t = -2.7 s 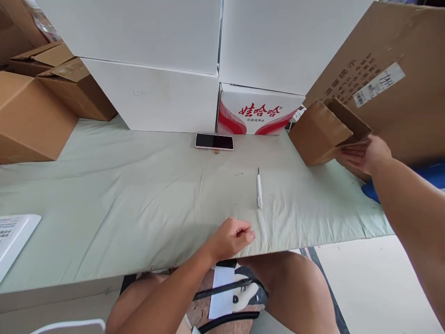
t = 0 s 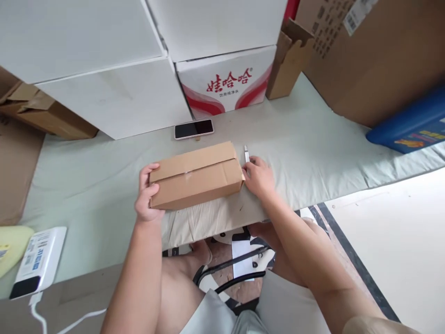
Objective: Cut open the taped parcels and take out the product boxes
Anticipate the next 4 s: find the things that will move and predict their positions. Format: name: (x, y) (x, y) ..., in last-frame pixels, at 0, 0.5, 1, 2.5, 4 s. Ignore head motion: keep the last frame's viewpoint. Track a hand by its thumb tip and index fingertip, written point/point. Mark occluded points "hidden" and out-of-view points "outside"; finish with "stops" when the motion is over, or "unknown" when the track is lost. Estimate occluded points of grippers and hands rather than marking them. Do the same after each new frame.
brown parcel with small tape strip: (196, 175) (223, 180) (232, 188) stops
white utility knife: (247, 156) (294, 167) (265, 214) (267, 216) (276, 183)
left hand: (155, 183)/(155, 168) (181, 199)/(178, 180) (187, 205)/(187, 186) (187, 205)/(186, 186) (210, 213)/(205, 200)
right hand: (246, 170)/(244, 169) (288, 164)/(289, 148) (240, 209)/(235, 205) (232, 205)/(229, 206) (265, 172)/(267, 165)

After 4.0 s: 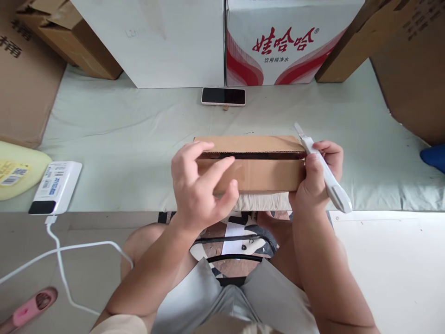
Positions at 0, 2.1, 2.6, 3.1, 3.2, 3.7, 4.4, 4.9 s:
brown parcel with small tape strip: (254, 164) (255, 199) (245, 190) (233, 184) (230, 182) (231, 180) (245, 139) (245, 120)
white utility knife: (325, 171) (292, 154) stops
white and teal lint remover box: hidden (271, 207) (282, 206) (295, 205) (286, 203) (238, 183) hidden (122, 258)
right hand: (311, 156)/(310, 150) (309, 226)/(277, 213) (260, 233)/(267, 194) (247, 219)/(263, 195) (246, 220)/(263, 194) (242, 219)/(260, 191) (243, 175)/(264, 153) (240, 197)/(241, 177)

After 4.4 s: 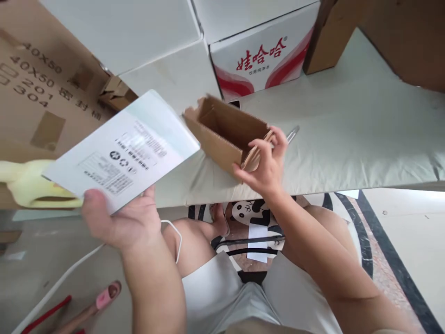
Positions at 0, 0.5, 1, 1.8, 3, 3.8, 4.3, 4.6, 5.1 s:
brown parcel with small tape strip: (228, 135) (222, 122) (222, 122) (222, 122) (222, 122) (224, 127) (343, 71) (338, 43) (335, 37)
white and teal lint remover box: (124, 153) (152, 215) (190, 216) (205, 46) (310, 51) (310, 51) (310, 51) hidden hidden
left hand: (112, 179)/(114, 151) (130, 210)/(146, 196) (164, 213)/(166, 198) (157, 176)/(132, 116) (231, 161)/(229, 153) (221, 162)/(227, 163) (222, 162)/(225, 161) (223, 161)/(226, 163) (211, 164)/(215, 168)
right hand: (233, 164)/(245, 144) (216, 171)/(220, 160) (199, 241)/(211, 196) (185, 198)/(204, 103) (316, 55)/(304, 71) (254, 136)/(252, 131) (369, 90)/(382, 84) (360, 56)/(371, 42) (300, 93)/(304, 63)

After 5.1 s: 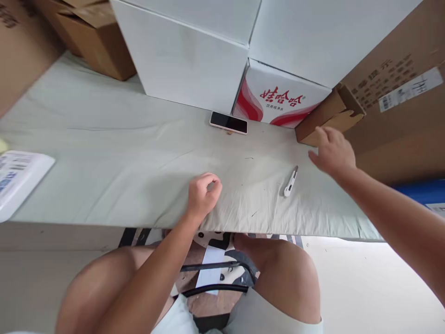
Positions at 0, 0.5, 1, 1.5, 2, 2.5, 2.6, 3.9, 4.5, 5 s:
white utility knife: (291, 182) (291, 182) (291, 182) (291, 182) (291, 182) (291, 182) (291, 182) (303, 198) (293, 229) (301, 235)
brown parcel with glossy tape: (103, 42) (103, 42) (103, 42) (94, 51) (186, 163) (221, 167) (220, 166) (257, 195) stops
left hand: (216, 182)/(218, 188) (159, 185)/(147, 202) (132, 162)/(120, 177) (129, 160)/(117, 172) (105, 160)/(109, 133) (180, 155)/(185, 136) (180, 156)/(184, 138) (226, 203)/(224, 182) stops
right hand: (309, 146)/(317, 126) (246, 161)/(246, 141) (96, 87)/(88, 62) (88, 66)/(90, 43) (229, 184)/(225, 150) (270, 184)/(263, 164) (274, 180)/(264, 168) (355, 215)/(292, 197) (250, 219)/(244, 210) (260, 203)/(249, 206)

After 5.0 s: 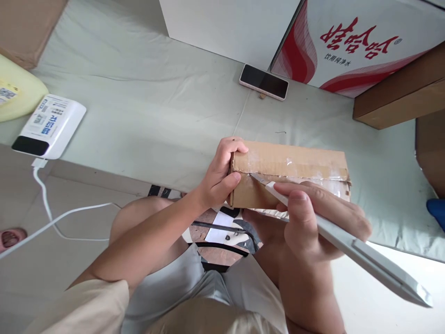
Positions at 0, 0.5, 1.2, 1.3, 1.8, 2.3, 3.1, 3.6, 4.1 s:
white utility knife: (344, 241) (322, 183) (313, 158) (309, 158) (300, 157) (291, 156) stops
brown parcel with glossy tape: (290, 178) (294, 177) (238, 156) (250, 162) (256, 176) (233, 167) (218, 166) (227, 127) (207, 66)
yellow snack box: hidden hidden hidden hidden (245, 190) (245, 190) (260, 183) (316, 64) (108, 70)
left hand: (242, 181)/(247, 155) (235, 175)/(247, 155) (187, 117)/(163, 130) (199, 138)/(191, 142) (175, 171)/(218, 177) (133, 110)/(167, 146) (271, 214)/(257, 186) unknown

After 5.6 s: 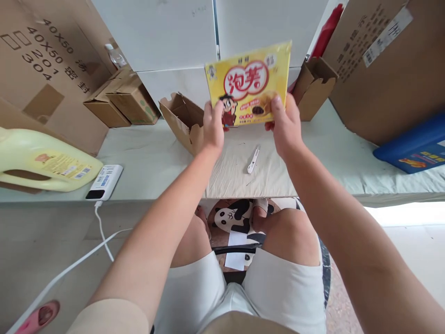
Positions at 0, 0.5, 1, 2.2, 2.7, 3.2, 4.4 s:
brown parcel with glossy tape: (184, 122) (184, 122) (184, 122) (227, 110) (322, 135) (318, 120) hidden
yellow snack box: (248, 85) (297, 147) (294, 120) hidden (262, 114) (262, 114) hidden
left hand: (217, 98)/(224, 104) (236, 163)/(234, 171) (245, 166)/(239, 172) (225, 178)/(218, 183) (231, 179)/(227, 182) (232, 177)/(230, 180) (182, 166)/(187, 170)
right hand: (275, 99)/(262, 108) (310, 150)/(331, 144) (299, 122)/(308, 121) (226, 130)/(223, 111) (330, 157)/(349, 146) (333, 138)/(344, 107) (112, 111)/(108, 96)

